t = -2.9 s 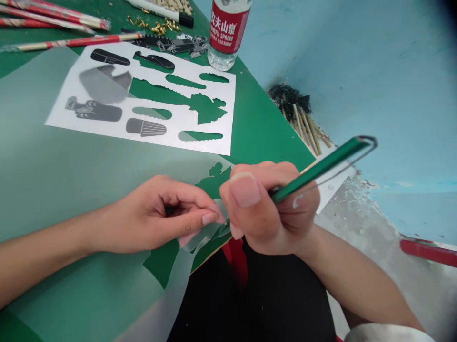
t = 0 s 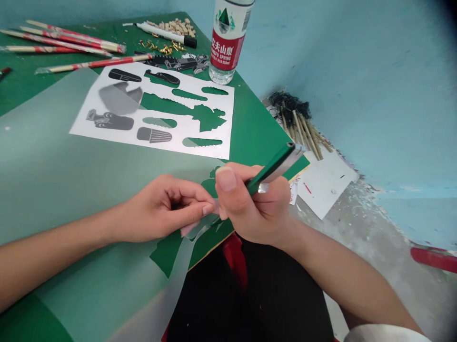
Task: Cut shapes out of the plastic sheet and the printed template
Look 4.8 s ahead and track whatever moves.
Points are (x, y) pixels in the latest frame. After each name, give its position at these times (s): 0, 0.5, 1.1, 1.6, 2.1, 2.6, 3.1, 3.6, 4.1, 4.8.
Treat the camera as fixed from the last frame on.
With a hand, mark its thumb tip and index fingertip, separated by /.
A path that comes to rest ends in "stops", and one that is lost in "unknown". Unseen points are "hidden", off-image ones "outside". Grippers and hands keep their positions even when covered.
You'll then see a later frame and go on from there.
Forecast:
green craft knife: (257, 181) (256, 180) (256, 179) (255, 179) (254, 178) (251, 179) (251, 179) (251, 178) (248, 178) (247, 179)
left hand: (210, 208)/(186, 224) (210, 207)/(217, 223) (211, 206)/(217, 219) (212, 211)/(214, 219) (210, 212)/(182, 223) (211, 210)/(215, 217) stops
right hand: (212, 166)/(241, 213) (210, 168)/(243, 215) (210, 168)/(246, 214) (210, 163)/(244, 212) (209, 163)/(241, 213) (210, 162)/(237, 211) (207, 165)/(241, 211) (209, 162)/(235, 212) (210, 161)/(232, 211) (206, 162)/(230, 209)

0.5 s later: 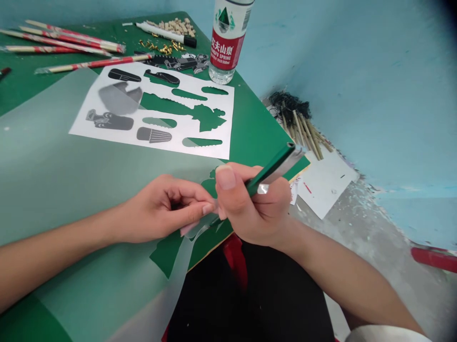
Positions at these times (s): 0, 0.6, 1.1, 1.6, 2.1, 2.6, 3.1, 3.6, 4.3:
green craft knife: (257, 181) (257, 179) (256, 179) (254, 178) (251, 179) (252, 179) (252, 179) (248, 178) (248, 179)
left hand: (211, 207)/(217, 223) (211, 206)/(217, 219) (212, 211)/(214, 219) (210, 212)/(182, 223) (211, 210)/(215, 217) stops
right hand: (210, 168)/(244, 215) (210, 168)/(246, 214) (210, 164)/(245, 212) (209, 164)/(241, 213) (210, 162)/(237, 212) (207, 165)/(242, 212) (209, 162)/(235, 212) (210, 161)/(232, 211) (206, 162)/(230, 209)

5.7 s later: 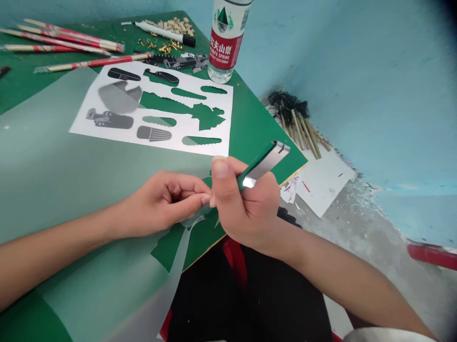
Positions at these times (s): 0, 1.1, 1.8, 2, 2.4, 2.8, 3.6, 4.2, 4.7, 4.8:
green craft knife: (246, 176) (330, 211) (248, 203) (248, 189) (245, 171) (256, 162) (235, 205) (233, 209) (219, 218) (220, 218)
translucent plastic sheet: (86, 190) (49, 209) (25, 266) (8, 304) outside outside outside outside (77, 285) (84, 261)
left hand: (211, 200)/(211, 213) (219, 196)/(207, 203) (206, 197)/(199, 190) (215, 204)/(204, 192) (231, 212)/(214, 196) (234, 212)/(211, 197) (232, 288)/(199, 249) (201, 263)/(178, 238) (182, 224)/(174, 211) (178, 224)/(172, 212)
right hand: (205, 161)/(228, 207) (300, 198)/(261, 199) (215, 223)/(218, 198) (215, 215)/(216, 185) (216, 180)/(212, 174) (224, 166)/(215, 161) (197, 223)/(188, 209) (199, 229)/(192, 212) (192, 235)/(191, 218) (193, 236)/(192, 219)

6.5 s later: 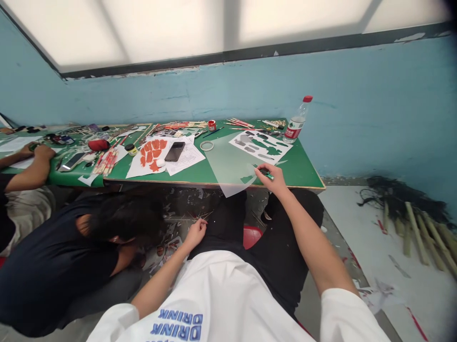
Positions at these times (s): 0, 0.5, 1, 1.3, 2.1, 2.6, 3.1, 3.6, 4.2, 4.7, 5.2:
green craft knife: (264, 173) (265, 173) (265, 172) (265, 172) (259, 174) (256, 175) stops
left hand: (209, 225)/(206, 222) (197, 209)/(195, 208) (131, 161)/(127, 161) (171, 159)/(169, 159) (245, 170)/(244, 169) (245, 171)/(244, 170) (245, 173)/(244, 172) stops
right hand: (255, 169)/(256, 170) (255, 170)/(256, 171) (256, 169)/(257, 171) (256, 170)/(257, 172) (250, 172)/(253, 173) (250, 175)/(250, 175) stops

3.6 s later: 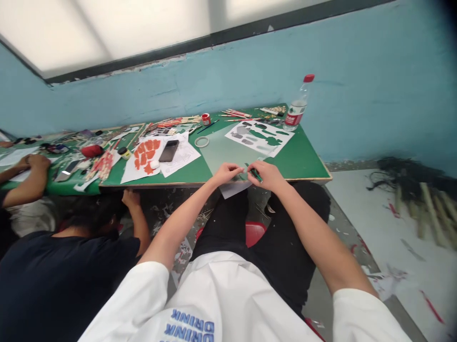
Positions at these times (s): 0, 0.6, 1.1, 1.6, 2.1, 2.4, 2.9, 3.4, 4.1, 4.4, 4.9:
green craft knife: (254, 173) (253, 172) (253, 171) (251, 172) (249, 171) (246, 169) (258, 164) (256, 167) (255, 169) (255, 170) (264, 157)
right hand: (242, 174)/(245, 172) (243, 173)/(246, 171) (242, 171)/(245, 170) (243, 173)/(243, 172) (238, 172)/(240, 171) (233, 169)/(234, 170) (251, 161)/(248, 162) (247, 165)/(246, 166) (248, 170)/(247, 168) (249, 172)/(246, 169) (258, 163)/(261, 156)

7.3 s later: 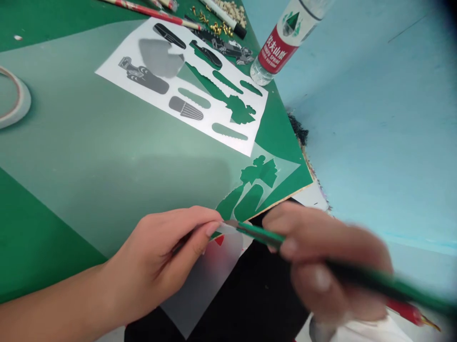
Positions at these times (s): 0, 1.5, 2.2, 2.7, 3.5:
green craft knife: (336, 269) (236, 168) stops
translucent plastic sheet: (129, 157) (151, 147) (149, 144) (146, 144) (145, 145)
left hand: (209, 224)/(222, 235) (206, 201)/(218, 214) (206, 192)/(217, 214) (207, 193)/(214, 216) (205, 190)/(217, 211)
right hand: (297, 254)/(281, 261) (236, 130)/(235, 162) (239, 136)/(239, 166) (237, 138)/(237, 167) (231, 147)/(234, 168)

